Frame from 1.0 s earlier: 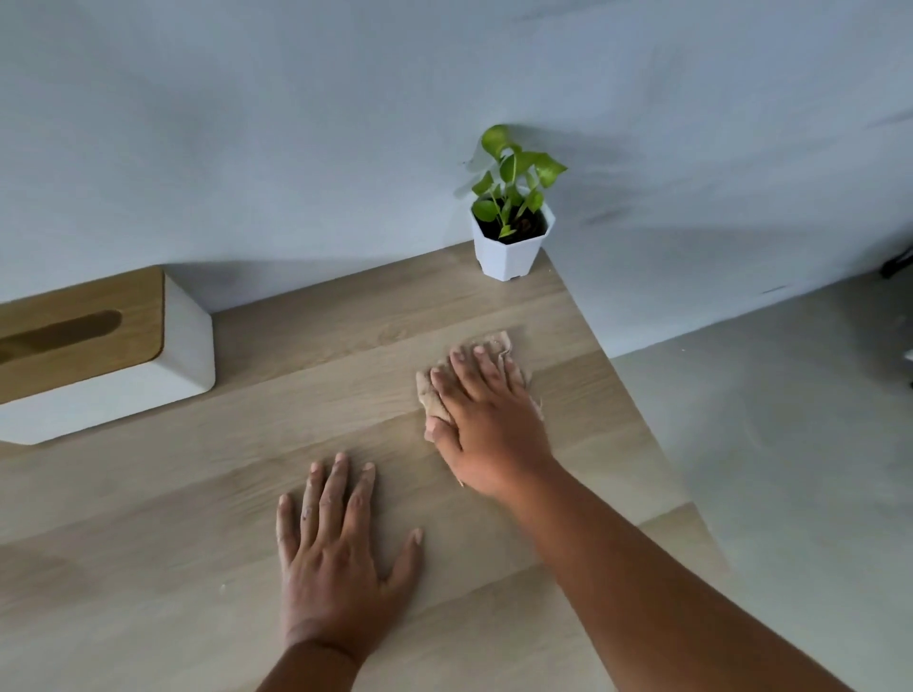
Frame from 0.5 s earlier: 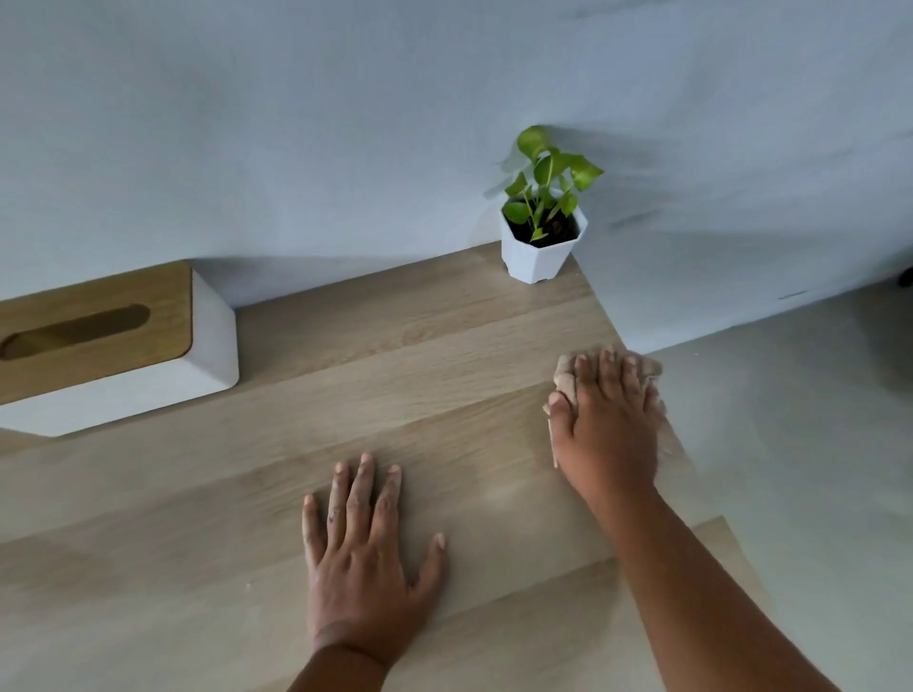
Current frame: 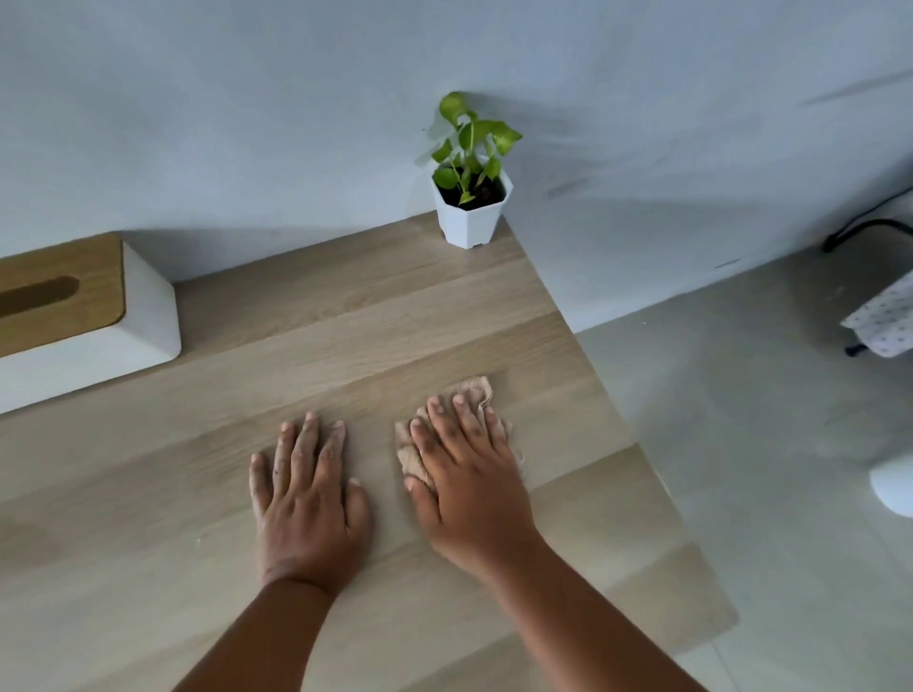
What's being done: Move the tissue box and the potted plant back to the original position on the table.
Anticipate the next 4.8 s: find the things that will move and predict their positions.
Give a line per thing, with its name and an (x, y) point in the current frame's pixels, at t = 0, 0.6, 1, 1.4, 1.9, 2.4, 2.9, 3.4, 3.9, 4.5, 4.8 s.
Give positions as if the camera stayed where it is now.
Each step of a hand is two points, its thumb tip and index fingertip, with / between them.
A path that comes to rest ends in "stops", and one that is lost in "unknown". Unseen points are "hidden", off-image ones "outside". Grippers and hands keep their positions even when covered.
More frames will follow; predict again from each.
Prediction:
beige cloth: (451, 431) (571, 495) (563, 557) (559, 470) (213, 534) (353, 375) (287, 383) (322, 500) (594, 502) (612, 548) (634, 549)
left hand: (351, 484)/(333, 430) (360, 487)/(335, 431) (361, 550)/(334, 492) outside/(144, 657) outside/(94, 687) outside/(99, 685) outside/(99, 684) outside/(93, 690) (283, 686)/(231, 603) (365, 576)/(297, 513) (365, 573)/(299, 512)
right hand: (415, 478)/(421, 423) (527, 523)/(541, 465) (544, 616)/(539, 546) (509, 497)/(534, 441) (153, 614)/(172, 532) (289, 389)/(326, 357) (236, 414)/(251, 377) (274, 569)/(285, 500) (564, 535)/(567, 471) (591, 605)/(585, 536) (614, 590)/(610, 521)

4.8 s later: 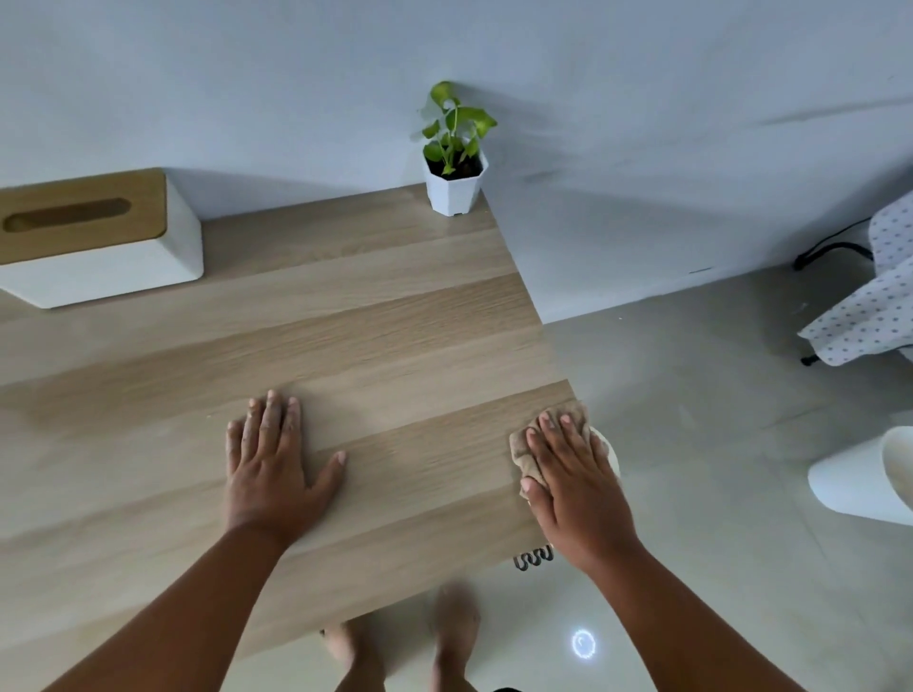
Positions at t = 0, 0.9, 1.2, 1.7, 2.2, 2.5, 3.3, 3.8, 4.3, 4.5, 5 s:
green plant in white pot: (455, 166) (455, 166) (455, 166) (455, 166) (455, 166) (455, 165) (427, 169) (369, 185) (275, 201) (245, 207) (222, 208)
left hand: (336, 452)/(288, 404) (245, 435)/(236, 396) (210, 429)/(192, 389) (239, 422)/(200, 383) stops
right hand: (530, 482)/(534, 433) (396, 414)/(429, 382) (381, 345)/(432, 315) (406, 248)/(476, 220) (416, 197)/(489, 179) (420, 186)/(471, 167) (398, 192)/(449, 171) (338, 209)/(393, 184) (243, 230)/(303, 201) (218, 237)/(274, 203) (194, 237)/(249, 203)

